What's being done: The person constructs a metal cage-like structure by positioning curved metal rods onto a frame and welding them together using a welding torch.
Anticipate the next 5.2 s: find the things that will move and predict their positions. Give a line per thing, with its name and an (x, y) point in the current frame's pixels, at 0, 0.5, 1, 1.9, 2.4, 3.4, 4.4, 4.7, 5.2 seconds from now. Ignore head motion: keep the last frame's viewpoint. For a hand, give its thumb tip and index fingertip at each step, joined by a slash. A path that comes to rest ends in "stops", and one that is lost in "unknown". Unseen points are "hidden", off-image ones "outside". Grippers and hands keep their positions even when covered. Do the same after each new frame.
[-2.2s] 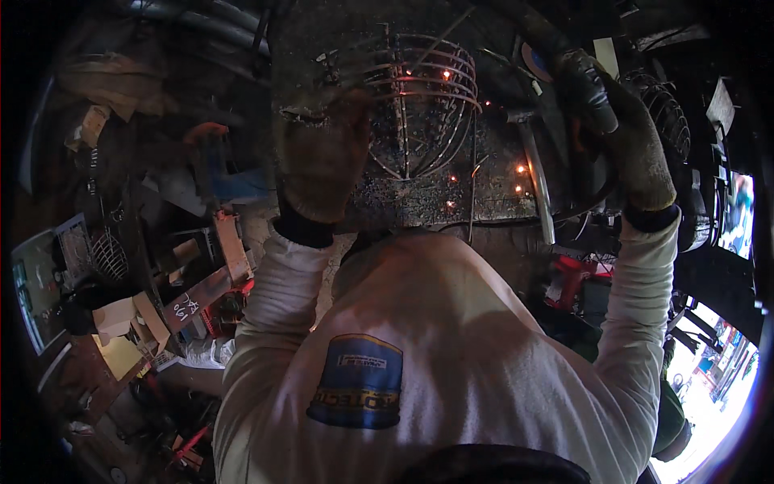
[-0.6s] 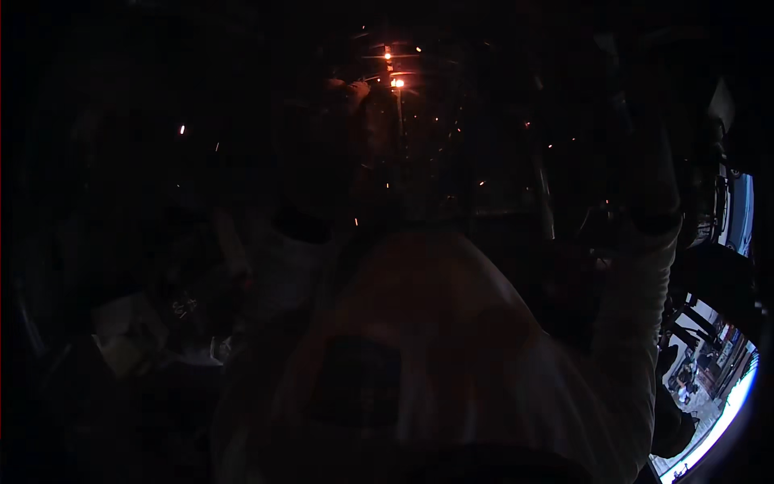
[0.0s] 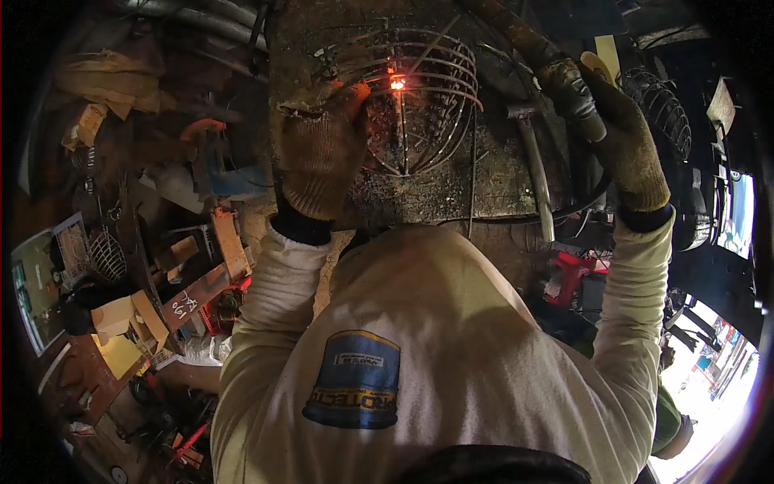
welding electrode holder: (556, 73) (573, 88) (612, 83) (549, 74) (556, 79) (570, 93) (551, 98) (591, 106) (655, 127)
left hand: (366, 102)/(366, 88) (362, 106)/(361, 91) (372, 103)/(366, 88) (304, 157)/(302, 136) (312, 173)/(306, 154) (297, 184)/(288, 160) (296, 175)/(289, 165) (301, 171)/(291, 164) (284, 172)/(283, 158)
right hand: (568, 110)/(560, 64) (563, 116)/(557, 75) (603, 108)/(596, 78) (567, 113)/(559, 70) (566, 108)/(556, 71) (571, 114)/(569, 64) (573, 115)/(562, 83) (585, 100)/(577, 79) (648, 154)/(630, 122)

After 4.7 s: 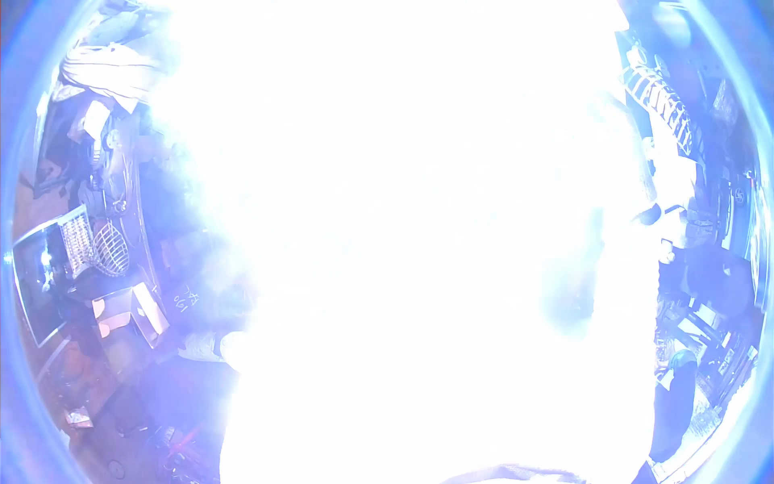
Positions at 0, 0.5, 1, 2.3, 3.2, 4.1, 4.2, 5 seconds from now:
welding electrode holder: (591, 98) (654, 118) (721, 264) (697, 259) hidden hidden hidden hidden
left hand: (305, 162)/(295, 156) (288, 163)/(287, 150) (283, 147)/(280, 134) (289, 151)/(288, 139) (307, 136)/(303, 124) (332, 116)/(326, 110) (331, 116)/(325, 110) (326, 121)/(317, 116)
right hand: (585, 92)/(577, 73) (648, 144)/(630, 114) (698, 279)/(702, 256) (681, 244)/(681, 254) (642, 205)/(656, 210) (482, 104)/(488, 93) (481, 103)/(487, 94) (474, 107)/(481, 100)

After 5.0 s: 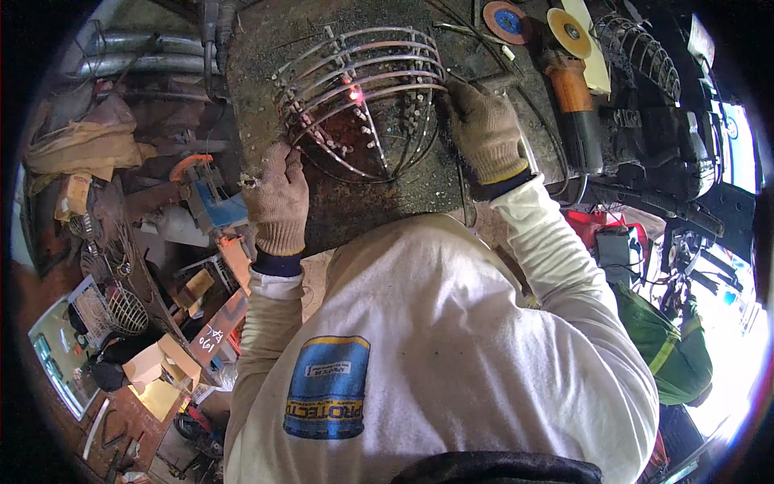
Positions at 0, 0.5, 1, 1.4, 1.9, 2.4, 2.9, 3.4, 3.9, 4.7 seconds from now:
thin straight metal rod: (460, 181) (460, 181) (460, 181) (460, 181) (460, 181) (451, 136) (521, 98) (359, 114) (346, 151) (372, 138)
left hand: (295, 152)/(285, 148) (295, 153)/(286, 148) (295, 152)/(285, 146) (296, 153)/(285, 148) (295, 153)/(283, 143) (297, 181)/(285, 167) (354, 208)/(349, 183) (319, 247)/(308, 215) (302, 293)/(299, 231) (370, 284)/(356, 227)
right hand: (443, 99)/(449, 89) (445, 102)/(449, 93) (448, 99)/(451, 86) (451, 99)/(456, 88) (451, 101)/(459, 91) (452, 168)/(468, 166) (499, 188)/(503, 182) (449, 115)/(447, 96) (445, 106)/(439, 89) (443, 111)/(435, 97)

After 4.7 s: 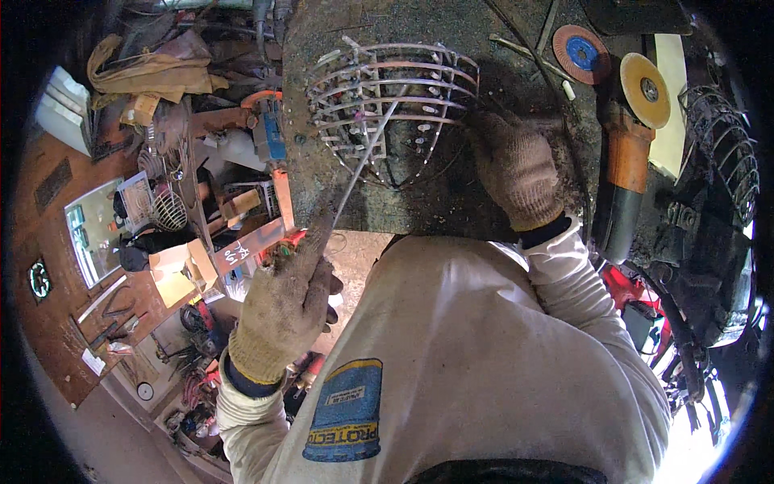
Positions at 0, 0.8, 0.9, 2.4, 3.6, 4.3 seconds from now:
welding electrode holder: hidden hidden hidden hidden (697, 327) (746, 305)
thin straight metal rod: (366, 157) (368, 157) (367, 157) (353, 168) (349, 202) (356, 170)
left hand: (326, 279)/(329, 231) (328, 271)/(332, 226) (327, 270)/(331, 225) (316, 259)/(322, 215) (320, 228)/(323, 204) (314, 240)/(315, 220)
right hand: (473, 136)/(472, 117) (475, 135)/(477, 120) (475, 135)/(477, 119) (581, 215)/(589, 204) (681, 283)/(679, 300) (697, 317)/(724, 289)

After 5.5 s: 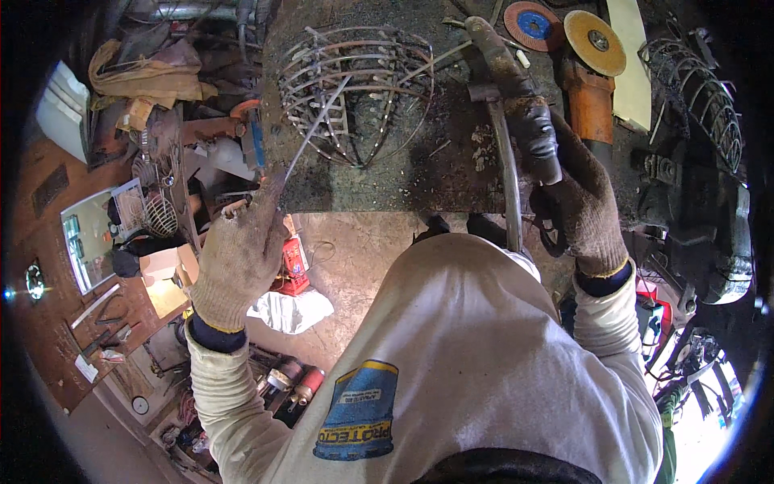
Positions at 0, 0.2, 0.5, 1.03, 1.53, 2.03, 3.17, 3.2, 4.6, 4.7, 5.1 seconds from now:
left hand: (276, 224)/(279, 172) (271, 219)/(278, 170) (269, 225)/(273, 190) (272, 227)/(275, 205) (272, 230)/(269, 199) (266, 229)/(269, 201) (267, 229)/(267, 203) (269, 228)/(268, 201) (261, 230)/(266, 200) (261, 231)/(271, 201) (264, 227)/(266, 210)
right hand: (540, 163)/(536, 119) (537, 159)/(535, 115) (531, 157)/(531, 110) (535, 157)/(533, 110) (532, 156)/(528, 112) (539, 175)/(538, 143) (543, 180)/(545, 145) (542, 181)/(544, 146) (535, 169)/(539, 133) (546, 168)/(553, 129) (527, 178)/(521, 128)

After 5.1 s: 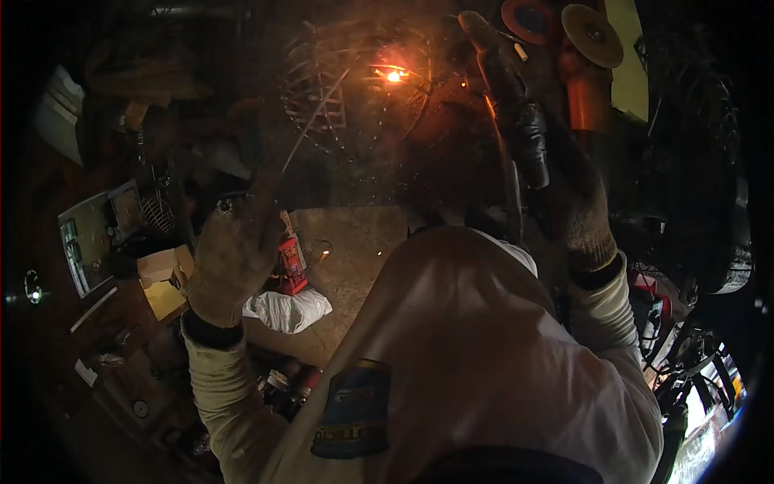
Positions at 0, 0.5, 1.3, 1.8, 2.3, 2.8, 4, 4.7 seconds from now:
welding electrode holder: (513, 99) (505, 101) (515, 102) (512, 97) (509, 103) (551, 114) (312, 183) (280, 206)
thin straight metal rod: (312, 121) (313, 120) (308, 124) (305, 126) (316, 114) (297, 143) (369, 133) (461, 114)
left hand: (262, 222)/(264, 205) (269, 222)/(271, 204) (268, 217)/(270, 201) (263, 219)/(263, 198) (271, 213)/(280, 166) (254, 252)/(261, 214) (378, 246)/(381, 223) (340, 232)/(345, 200)
right hand: (527, 168)/(520, 119) (529, 159)/(523, 121) (527, 175)/(525, 145) (524, 178)/(528, 130) (530, 162)/(531, 114) (552, 175)/(559, 130) (352, 222)/(357, 196) (501, 179)/(509, 160)

